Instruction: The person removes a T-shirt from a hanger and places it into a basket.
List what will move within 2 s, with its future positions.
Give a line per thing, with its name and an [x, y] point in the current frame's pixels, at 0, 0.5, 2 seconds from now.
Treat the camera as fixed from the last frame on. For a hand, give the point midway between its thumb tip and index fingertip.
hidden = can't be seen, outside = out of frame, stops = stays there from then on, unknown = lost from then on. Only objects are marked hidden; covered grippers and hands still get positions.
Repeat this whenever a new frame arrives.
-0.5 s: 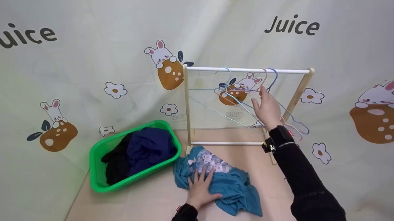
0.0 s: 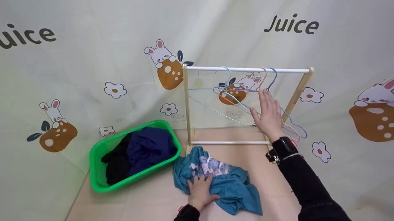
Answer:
teal printed T-shirt: [217, 181] [214, 183] [126, 148]
left hand: [214, 187] [206, 187] [101, 137]
right hand: [253, 100] [254, 112] [278, 147]

